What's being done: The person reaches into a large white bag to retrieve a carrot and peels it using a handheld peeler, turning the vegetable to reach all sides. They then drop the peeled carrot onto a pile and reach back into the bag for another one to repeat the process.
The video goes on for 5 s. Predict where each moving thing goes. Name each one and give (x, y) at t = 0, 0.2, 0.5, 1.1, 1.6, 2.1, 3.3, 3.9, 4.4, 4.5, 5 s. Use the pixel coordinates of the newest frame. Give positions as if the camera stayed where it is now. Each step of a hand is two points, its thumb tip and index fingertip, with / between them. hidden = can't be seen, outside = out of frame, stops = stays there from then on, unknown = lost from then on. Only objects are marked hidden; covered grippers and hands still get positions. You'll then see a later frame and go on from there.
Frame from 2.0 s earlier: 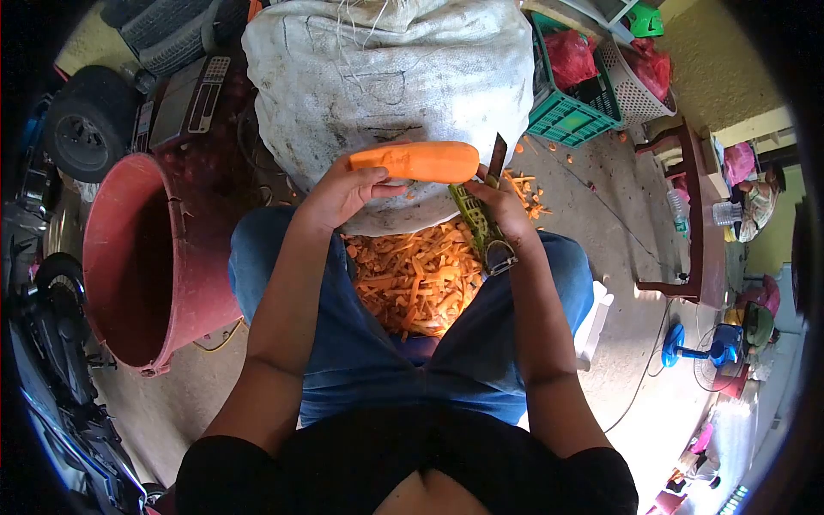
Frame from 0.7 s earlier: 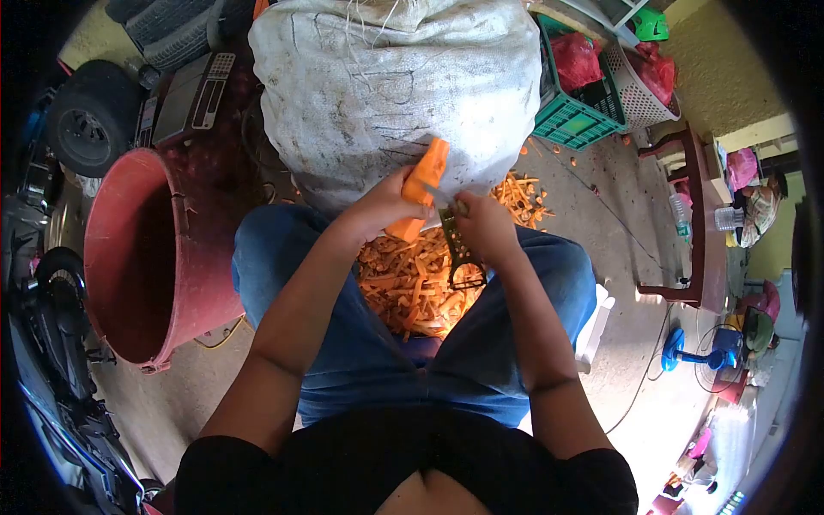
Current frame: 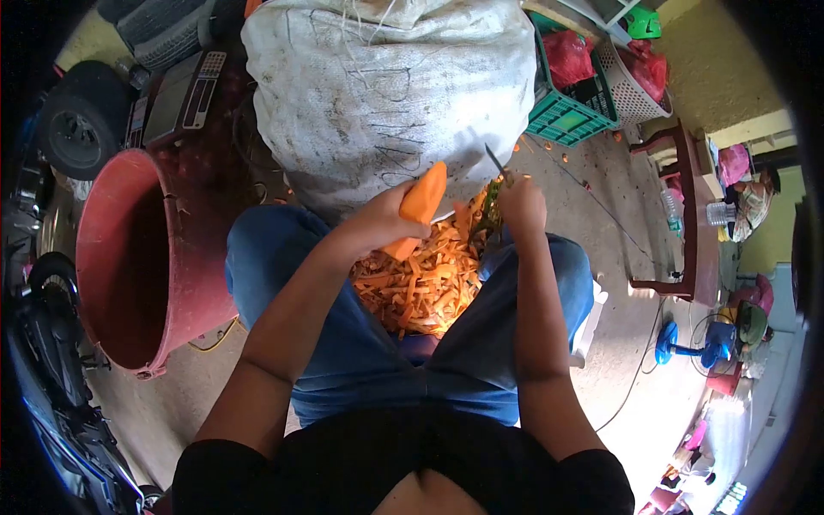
orange carrot: (417, 210) (416, 207) (416, 208) (422, 201) (424, 209) (441, 242) (430, 195) (432, 198) (440, 207) (442, 209) (492, 294)
green handheld peeler: (487, 216) (467, 232) (444, 253) (474, 223) (446, 261) (487, 223) (457, 246) (456, 249) (453, 250) (454, 248) (443, 229)
small paring knife: (500, 167) (464, 190) (432, 209) (482, 181) (436, 212) (500, 173) (464, 197) (455, 200) (466, 209) (462, 210) (443, 213)
left hand: (432, 235)/(432, 196) (432, 228)/(430, 190) (434, 232)/(431, 195) (439, 218)/(435, 183) (441, 230)/(435, 193) (443, 271)/(451, 217) (436, 224)/(426, 184) (427, 217)/(420, 179) (434, 234)/(430, 194) (443, 238)/(437, 199) (473, 303)/(492, 267)
right hand: (508, 183)/(513, 187) (478, 200)/(482, 198) (448, 222)/(451, 217) (483, 197)/(489, 196) (451, 224)/(455, 221) (504, 195)/(504, 196) (455, 198)/(452, 201) (455, 214)/(460, 209) (459, 212)/(461, 207) (456, 211)/(457, 204) (445, 211)/(451, 206)

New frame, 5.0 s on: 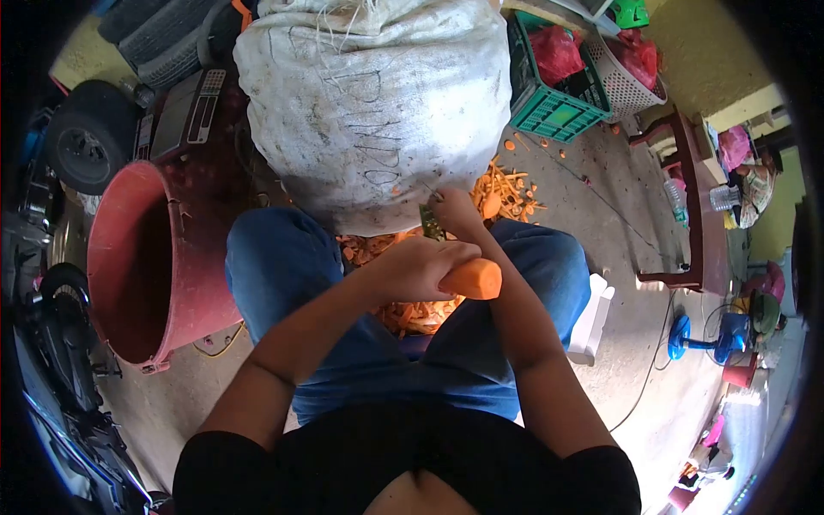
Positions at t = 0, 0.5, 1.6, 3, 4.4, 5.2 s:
orange carrot: (469, 278) (255, 199) hidden hidden hidden hidden
green handheld peeler: (431, 224) (434, 250) (515, 184) (505, 174) (487, 203) (464, 195)
small paring knife: (428, 208) (413, 213) (516, 149) (512, 140) hidden (504, 162)
left hand: (451, 289)/(467, 251) (257, 214)/(244, 181) (344, 30)/(345, 26) (367, 10)/(373, 11) (406, 212)/(422, 218) (401, 190)/(427, 195)
right hand: (431, 206)/(439, 202) (425, 222)/(428, 218) (517, 154)/(517, 155) (510, 145)/(508, 148) (506, 165)/(489, 167) (479, 162)/(468, 168)

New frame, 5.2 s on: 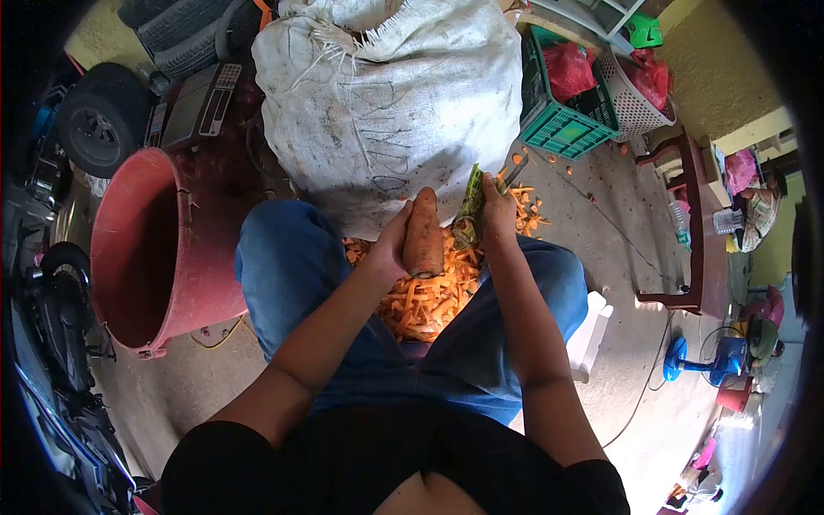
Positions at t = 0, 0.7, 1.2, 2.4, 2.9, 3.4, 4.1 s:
orange carrot: (424, 234) (420, 232) (434, 263) (412, 239) (418, 235) (426, 255) (441, 270)
green handheld peeler: (470, 206) (442, 219) (515, 189) (431, 222) (465, 202) (531, 184) (537, 184)
small paring knife: (511, 176) (489, 181) (554, 177) (466, 184) (514, 175) (570, 176) (570, 179)
left hand: (409, 197)/(433, 203) (417, 207)/(439, 205) (433, 223)/(444, 229) (414, 207)/(435, 209) (414, 205)/(433, 213) (428, 218)/(444, 235) (441, 239)/(452, 253)
right hand: (487, 175)/(475, 179) (462, 182)/(454, 187) (538, 168)/(532, 182) (447, 186)/(445, 190) (491, 169)/(481, 175) (555, 166)/(548, 171) (558, 165)/(551, 176)

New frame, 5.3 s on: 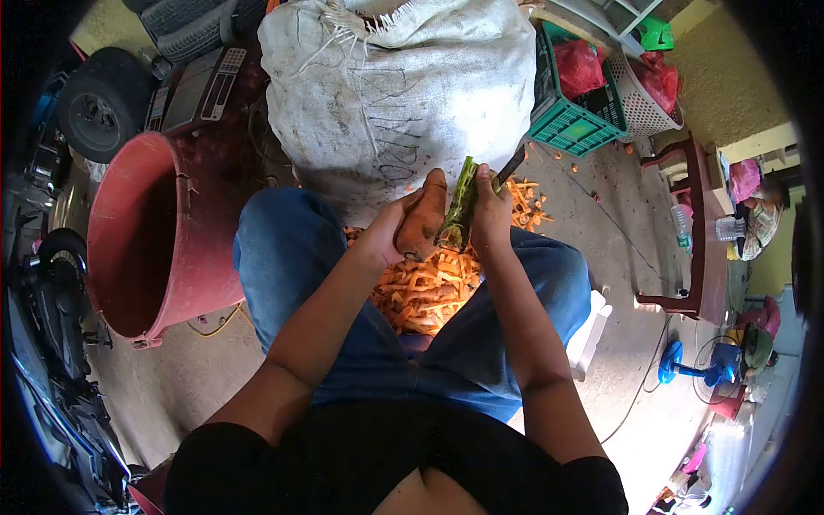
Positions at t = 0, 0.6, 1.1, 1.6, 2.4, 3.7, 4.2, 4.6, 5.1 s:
orange carrot: (424, 216) (424, 219) (436, 233) (440, 248) (425, 208) (430, 228) (421, 229) (427, 230) (425, 218)
green handheld peeler: (461, 202) (444, 209) (512, 185) (508, 172) (454, 206) (487, 196) (439, 215) (517, 185) (468, 198)
small paring knife: (507, 170) (501, 175) (558, 178) (542, 180) (512, 185) (539, 174) (478, 178) (561, 171) (521, 174)
left hand: (422, 188)/(441, 195) (427, 194)/(452, 198) (442, 210)/(463, 229) (438, 215)/(455, 229) (424, 186)/(449, 189) (430, 195)/(447, 208) (422, 197)/(445, 208) (424, 194)/(448, 214) (423, 186)/(446, 190)
right hand: (484, 166)/(474, 175) (468, 171)/(463, 176) (545, 158)/(532, 168) (533, 155)/(529, 164) (485, 172)/(475, 177) (515, 163)/(505, 165) (463, 175)/(462, 177) (547, 160)/(535, 163) (497, 166)/(487, 170)

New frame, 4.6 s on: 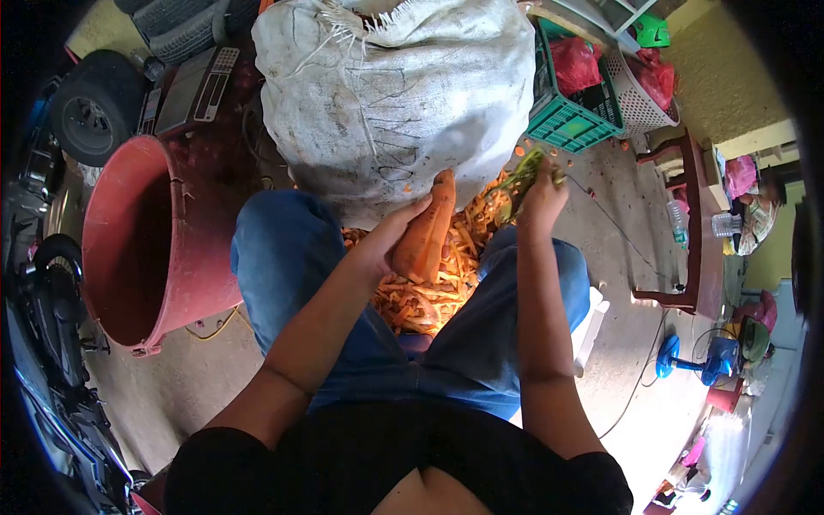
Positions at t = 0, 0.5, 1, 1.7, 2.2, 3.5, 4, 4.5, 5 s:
orange carrot: (427, 232) (426, 219) (435, 252) (432, 249) (421, 218) (440, 248) (418, 221) (439, 238) (431, 247)
green handheld peeler: (518, 185) (469, 199) (512, 175) (483, 184) (444, 216) (540, 177) (440, 212) (537, 178) (457, 191)
small paring knife: (561, 171) (522, 175) (553, 164) (522, 176) (492, 188) (586, 173) (486, 184) (583, 172) (568, 171)
left hand: (425, 196)/(449, 215) (423, 188)/(446, 191) (438, 212)/(455, 226) (433, 208)/(450, 224) (417, 195)/(441, 205) (444, 219)/(461, 232) (418, 199)/(442, 204) (438, 214)/(454, 233) (429, 209)/(446, 217)
right hand: (547, 160)/(535, 163) (498, 167)/(487, 171) (532, 155)/(526, 161) (512, 158)/(509, 166) (466, 180)/(464, 182) (572, 162)/(562, 163) (465, 177)/(462, 179) (570, 159)/(562, 163) (485, 160)/(483, 166)

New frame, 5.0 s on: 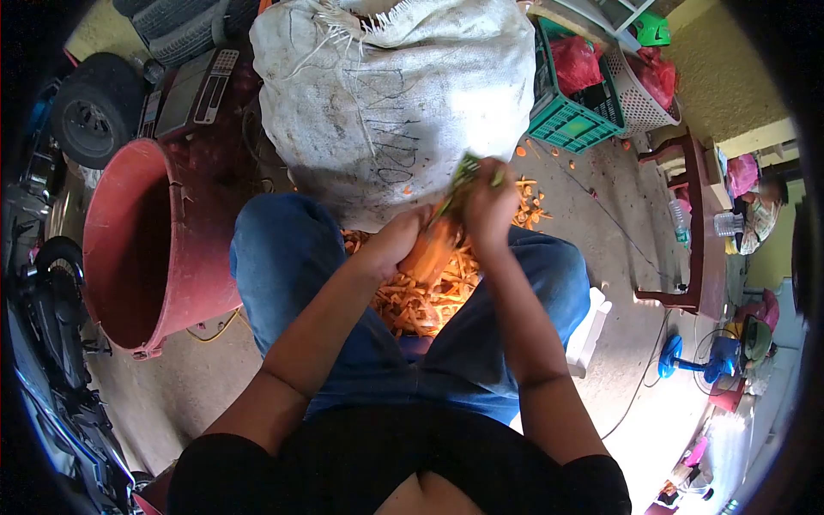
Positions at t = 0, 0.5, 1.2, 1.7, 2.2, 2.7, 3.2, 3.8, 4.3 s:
orange carrot: (431, 250) (422, 212) (423, 222) (420, 217) (424, 220) stops
green handheld peeler: (457, 193) (506, 186) (486, 195) (461, 200) (460, 199) (460, 199) (454, 201) (453, 199) (469, 191)
small paring knife: (570, 172) (553, 171) (534, 173) (506, 168) (506, 167) (504, 167) (497, 166) (494, 166) (512, 166)
left hand: (429, 211)/(446, 219) (425, 206)/(437, 209) (425, 194)/(435, 207) (414, 187)/(431, 196) (419, 190)/(436, 197) (419, 191)/(436, 197) (421, 195)/(430, 200) (423, 196)/(441, 201) (426, 195)/(438, 208)
right hand: (486, 162)/(484, 167) (535, 160)/(528, 164) (513, 164)/(505, 164) (482, 165)/(473, 170) (484, 163)/(471, 172) (483, 165)/(469, 171) (473, 164)/(463, 172) (472, 165)/(460, 174) (493, 159)/(479, 165)

